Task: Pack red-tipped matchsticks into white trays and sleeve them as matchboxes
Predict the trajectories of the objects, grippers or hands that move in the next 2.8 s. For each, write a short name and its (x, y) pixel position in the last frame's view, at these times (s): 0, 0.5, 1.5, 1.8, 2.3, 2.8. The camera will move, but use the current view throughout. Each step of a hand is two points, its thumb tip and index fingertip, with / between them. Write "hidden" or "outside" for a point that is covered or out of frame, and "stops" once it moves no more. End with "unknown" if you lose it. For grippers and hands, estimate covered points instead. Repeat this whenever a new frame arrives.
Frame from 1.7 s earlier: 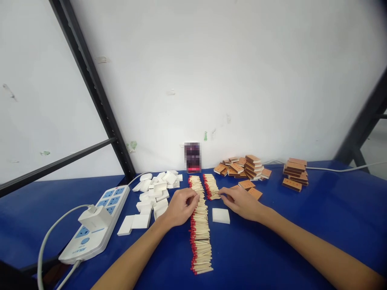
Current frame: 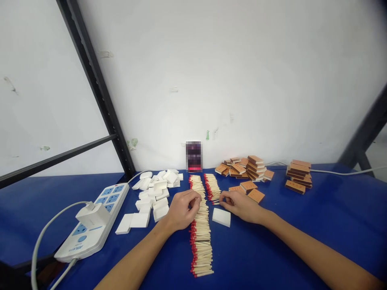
small bunch of red-tipped matchsticks: (217, 203) (218, 203) (225, 204) (225, 207) stops
left hand: (198, 199)/(200, 206) (195, 201)/(196, 205) (209, 218)/(216, 216) (210, 221)/(216, 217) (202, 205)/(205, 212) (203, 206)/(205, 214)
right hand: (221, 203)/(223, 207) (224, 201)/(225, 205) (229, 206)/(230, 206) (231, 207)/(232, 210) (287, 156)/(287, 149) (290, 172)/(295, 161)

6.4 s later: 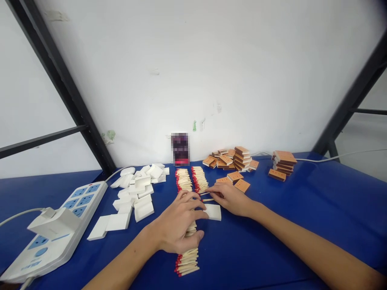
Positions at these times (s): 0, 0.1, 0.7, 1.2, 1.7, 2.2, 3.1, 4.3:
left hand: (202, 236)/(212, 223) (201, 232)/(211, 221) (180, 186)/(180, 203) (181, 184)/(181, 195) (177, 181)/(179, 194) (169, 176)/(177, 191) (169, 177)/(176, 189) (168, 176)/(174, 187)
right hand: (212, 194)/(205, 196) (212, 194)/(205, 196) (209, 195)/(209, 198) (209, 196)/(211, 200) (208, 198)/(211, 201) (208, 197)/(210, 201) (209, 195)/(205, 198) (209, 195)/(212, 201)

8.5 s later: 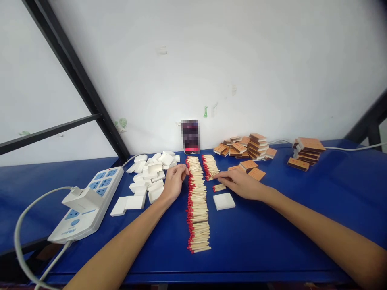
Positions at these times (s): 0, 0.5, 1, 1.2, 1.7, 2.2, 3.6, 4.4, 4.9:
right hand: (219, 179)/(212, 178) (218, 180)/(212, 180) (220, 179)/(216, 181) (222, 179)/(214, 179) (223, 180)/(213, 178) (224, 180)/(212, 179) (222, 179)/(211, 178) (221, 182)/(217, 185) (219, 189)/(219, 188)

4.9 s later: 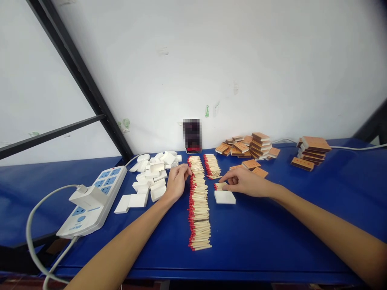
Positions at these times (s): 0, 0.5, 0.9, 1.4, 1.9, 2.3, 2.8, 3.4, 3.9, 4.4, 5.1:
left hand: (187, 164)/(191, 176) (204, 183)/(206, 190) (212, 199)/(211, 205) (209, 206)/(214, 198) (215, 220)/(220, 207) (210, 215)/(222, 203) (206, 199)/(205, 198) (206, 199)/(205, 198) (205, 201)/(203, 198) (206, 200)/(204, 198) (210, 206)/(210, 200)
right hand: (221, 188)/(220, 187) (220, 188)/(220, 188) (223, 184)/(221, 186) (222, 186)/(221, 187) (223, 186)/(223, 187) (226, 185)/(224, 189) (226, 185)/(226, 188) (225, 184)/(225, 188) (230, 185)/(227, 189) (234, 185)/(228, 190) (226, 186)/(227, 194)

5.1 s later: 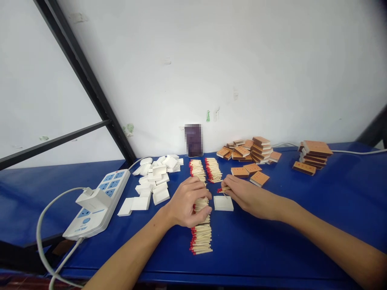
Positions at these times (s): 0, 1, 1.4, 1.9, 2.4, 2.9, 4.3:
white matchbox tray: (223, 203) (223, 204) (223, 204) (223, 204) (222, 204) (222, 203) (224, 194)
small bunch of red-tipped matchsticks: (224, 190) (223, 201) (223, 204) (223, 204) (222, 204) (222, 204) (224, 196)
left hand: (210, 210)/(211, 204) (217, 220)/(220, 208) (210, 202)/(213, 198) (219, 194)/(208, 202) (213, 179)/(220, 180) (206, 184)/(210, 183) (210, 184)/(206, 190)
right hand: (226, 190)/(228, 198) (222, 202)/(219, 204) (232, 194)/(231, 196) (232, 186)/(226, 188) (222, 196)/(218, 198) (222, 211)/(221, 199) (229, 199)/(220, 189)

